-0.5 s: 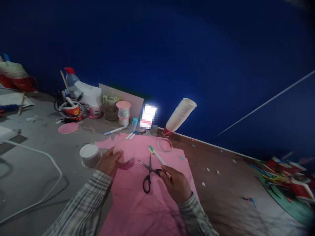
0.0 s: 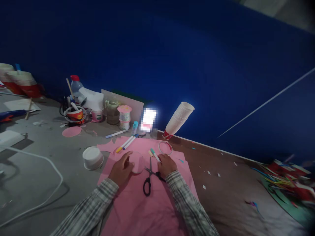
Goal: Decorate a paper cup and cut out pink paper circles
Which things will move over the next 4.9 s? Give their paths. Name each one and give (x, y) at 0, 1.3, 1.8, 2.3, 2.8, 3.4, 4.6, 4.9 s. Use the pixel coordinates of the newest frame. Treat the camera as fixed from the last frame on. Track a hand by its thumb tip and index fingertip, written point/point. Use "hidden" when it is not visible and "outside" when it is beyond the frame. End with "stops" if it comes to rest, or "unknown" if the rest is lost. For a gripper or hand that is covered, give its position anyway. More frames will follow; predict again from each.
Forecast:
white marker with green ends: (157, 157) (154, 172) (156, 172) (158, 171) (165, 164) (153, 161) (148, 159) (147, 159)
left hand: (134, 163)/(134, 153) (150, 180)/(157, 179) (151, 182)/(156, 184) (153, 181)/(158, 181) (132, 159)/(134, 162) (127, 160)/(129, 155) stops

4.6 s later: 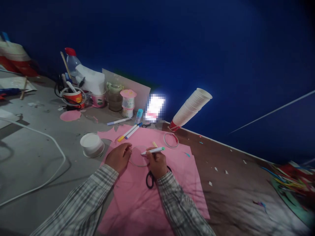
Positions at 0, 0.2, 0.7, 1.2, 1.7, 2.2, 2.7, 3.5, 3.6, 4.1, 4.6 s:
white marker with green ends: (154, 151) (152, 151) (151, 152) (175, 156) (195, 179) (183, 176) (188, 175) (179, 176) (179, 176) (174, 174) (173, 175)
right hand: (147, 151)/(145, 152) (146, 151)/(144, 153) (145, 152)/(143, 155) (168, 149)/(163, 146) (185, 162)/(176, 163) (178, 160)/(169, 164) (175, 161)/(168, 164) (165, 165)/(159, 166) (164, 166)/(158, 166) (161, 166)/(155, 167) (160, 167)/(154, 170)

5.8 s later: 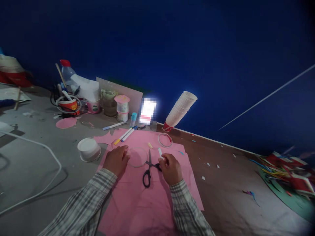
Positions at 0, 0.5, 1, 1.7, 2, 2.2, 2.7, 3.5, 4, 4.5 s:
black-handled scissors: (150, 167) (150, 167) (150, 167) (154, 159) (157, 156) (146, 153) (145, 179) (150, 168) (140, 175) (160, 160)
pink paper circle: (137, 157) (137, 157) (133, 150) (126, 143) (140, 168) (147, 174) (144, 163) (132, 146) (130, 144) (135, 150)
left hand: (128, 155)/(128, 148) (132, 158)/(127, 151) (128, 150)/(126, 151) (126, 144)/(124, 146) (139, 165)/(143, 164) (144, 170)/(147, 169) (143, 162)/(142, 164) (128, 145)/(126, 155) (125, 144)/(124, 153) unknown
right hand: (160, 158)/(161, 158) (153, 162)/(152, 163) (157, 168)/(157, 168) (164, 160)/(163, 159) (162, 160)/(161, 161) (153, 165)/(152, 167) (152, 161)/(145, 170) (147, 174)/(145, 169) (138, 187)/(137, 180) (152, 165)/(155, 158)

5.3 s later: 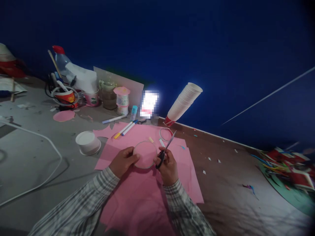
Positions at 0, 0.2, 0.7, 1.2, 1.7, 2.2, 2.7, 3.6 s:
black-handled scissors: (162, 157) (161, 157) (144, 169) (142, 169) stops
pink paper circle: (145, 155) (136, 143) (133, 140) stops
left hand: (141, 153)/(134, 158) (134, 145)/(129, 149) (131, 142)/(125, 146) stops

